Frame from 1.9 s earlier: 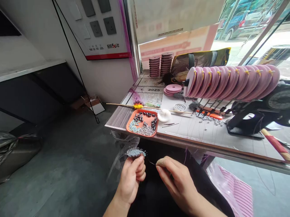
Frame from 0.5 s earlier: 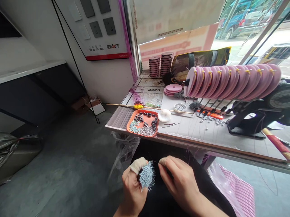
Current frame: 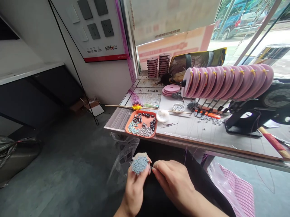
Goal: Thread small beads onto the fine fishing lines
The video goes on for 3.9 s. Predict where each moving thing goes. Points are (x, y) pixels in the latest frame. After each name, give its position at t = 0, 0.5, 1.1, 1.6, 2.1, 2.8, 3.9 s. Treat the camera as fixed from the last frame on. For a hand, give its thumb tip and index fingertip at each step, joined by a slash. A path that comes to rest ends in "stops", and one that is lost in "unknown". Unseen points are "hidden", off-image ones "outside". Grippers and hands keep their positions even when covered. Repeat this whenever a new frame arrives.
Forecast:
bundle of pins with blue beads: (140, 165) (133, 151) (138, 161) (143, 171) (139, 164) (136, 162) (131, 147)
fine fishing line: (152, 167) (152, 165) (154, 159) (154, 160) (151, 166) (155, 167) hidden
left hand: (147, 165)/(147, 162) (141, 150)/(137, 160) (147, 159)/(148, 159) (146, 168)/(147, 160) (146, 163)/(146, 160) (155, 165)/(151, 163) (144, 154)/(141, 143)
right hand: (155, 168)/(156, 178) (160, 168)/(157, 175) (161, 164)/(158, 170) (159, 163)/(157, 170) (154, 167)/(156, 176) (159, 167)/(156, 172) (173, 146)/(165, 143)

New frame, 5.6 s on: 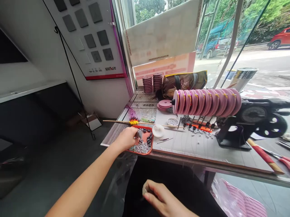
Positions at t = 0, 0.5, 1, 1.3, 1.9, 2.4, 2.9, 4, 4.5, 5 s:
bundle of pins with blue beads: (140, 134) (124, 145) (128, 189) (128, 190) (128, 192) (127, 192) (127, 193) (132, 193) (130, 179) (134, 181)
fine fishing line: hidden (149, 185) (153, 182) (152, 183) (153, 183) (152, 185) (152, 183) (147, 195) (147, 188) (149, 186)
small black bead piece: hidden (133, 150) (141, 189) (142, 189) (141, 191) (140, 190) (141, 191) (150, 195) hidden hidden
left hand: (137, 139)/(138, 140) (138, 150)/(137, 149) (143, 190)/(143, 188) (143, 192)/(142, 188) (143, 193)/(143, 189) (142, 191)/(141, 189) (142, 192)/(141, 189) (141, 194)/(138, 188) (141, 182)/(142, 181) (144, 183)/(141, 192)
right hand: (142, 196)/(150, 201) (155, 184)/(160, 195) (160, 186)/(158, 190) (159, 187)/(158, 192) (160, 187)/(159, 193) (159, 189)/(157, 194) (159, 187)/(157, 193) (152, 197)/(151, 202) (151, 187)/(156, 198) (156, 187)/(155, 194)

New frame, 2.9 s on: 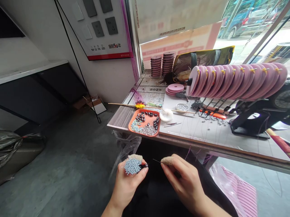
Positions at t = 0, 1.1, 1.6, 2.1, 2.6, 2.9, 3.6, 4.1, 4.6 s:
bundle of pins with blue beads: (132, 166) (137, 167) (135, 155) (138, 157) (139, 157) (141, 160) (129, 154) (97, 143) (135, 152)
fine fishing line: (157, 160) (152, 170) (151, 164) (154, 163) (155, 160) (154, 162) (149, 176) (153, 169) (156, 155)
small black bead piece: (145, 166) (154, 170) hidden hidden hidden hidden hidden hidden hidden
left hand: (147, 167)/(146, 164) (145, 168)/(142, 163) (146, 159)/(146, 158) (148, 159)/(145, 167) (150, 160)/(149, 164) (151, 161)/(149, 166) (140, 153)/(140, 156) (115, 141)/(113, 147) (145, 155)/(140, 163)
right hand: (164, 164)/(162, 169) (156, 172)/(155, 175) (156, 163)/(159, 173) (161, 164)/(159, 170) (161, 161)/(159, 168) (159, 160)/(161, 172) (153, 176)/(157, 187) (158, 175)/(164, 187) (161, 160)/(161, 166)

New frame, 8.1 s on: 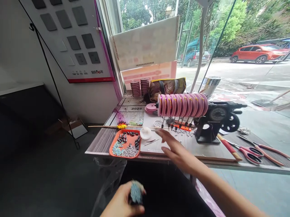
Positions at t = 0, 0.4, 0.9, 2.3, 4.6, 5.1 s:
bundle of pins with blue beads: (136, 193) (131, 174) hidden (119, 165) (152, 120) (125, 183)
left hand: (145, 204)/(144, 193) (151, 181)/(144, 174) unknown
right hand: (165, 149)/(155, 132) (156, 205)/(147, 207) (138, 216)/outside (139, 203)/(139, 212) outside/(141, 197) (152, 210)/(138, 163)

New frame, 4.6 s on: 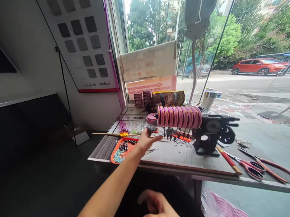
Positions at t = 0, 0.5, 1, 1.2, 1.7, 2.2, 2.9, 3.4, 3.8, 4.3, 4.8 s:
bundle of pins with blue beads: (152, 129) (125, 188) (126, 196) (109, 183) (122, 181) (121, 186) (125, 191) (126, 192) (126, 196) (126, 196) (116, 191)
fine fishing line: hidden hidden hidden (136, 188) hidden hidden (139, 199) (139, 194) (139, 194) (137, 195) (135, 211)
left hand: (163, 136)/(156, 131) (140, 195)/(136, 186) (144, 192)/(141, 188) (133, 183)/(127, 181) (130, 187)/(131, 179) (129, 187)/(129, 192) (134, 193)/(132, 200) (135, 196)/(134, 200) (137, 196)/(134, 205) (136, 197)/(136, 197) (119, 182)/(120, 187)
right hand: outside/(140, 205) outside/(138, 170) outside/(135, 171) (142, 197)/(139, 195) (153, 142)/(152, 146) (148, 163)/(150, 168) (146, 201)/(146, 213) (144, 195)/(145, 208) (143, 195)/(145, 209) (141, 198)/(138, 198) (142, 210)/outside

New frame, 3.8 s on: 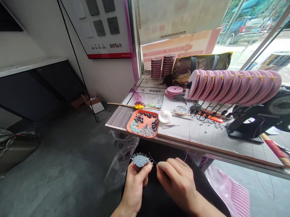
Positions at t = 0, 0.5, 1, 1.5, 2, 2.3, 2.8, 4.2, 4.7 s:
bundle of pins with blue beads: (140, 160) (141, 160) (132, 156) (135, 152) (135, 154) (137, 158) (138, 158) (138, 120) (131, 125)
fine fishing line: (154, 161) (153, 162) (149, 173) (151, 164) (150, 167) (153, 160) (149, 165) (149, 163) (153, 161)
left hand: (152, 163)/(149, 168) (151, 163)/(150, 163) (135, 149)/(136, 153) (145, 155)/(140, 163) (145, 156)/(143, 161) (148, 160)/(145, 160) (148, 160)/(147, 158) (135, 126)/(136, 125) (142, 130)/(141, 130)
right hand: (159, 163)/(160, 174) (158, 165)/(154, 165) (156, 174)/(158, 186) (157, 168)/(156, 172) (158, 170)/(156, 175) (159, 163)/(157, 169) (154, 166)/(152, 169) (157, 166)/(155, 172) (161, 165)/(158, 168)

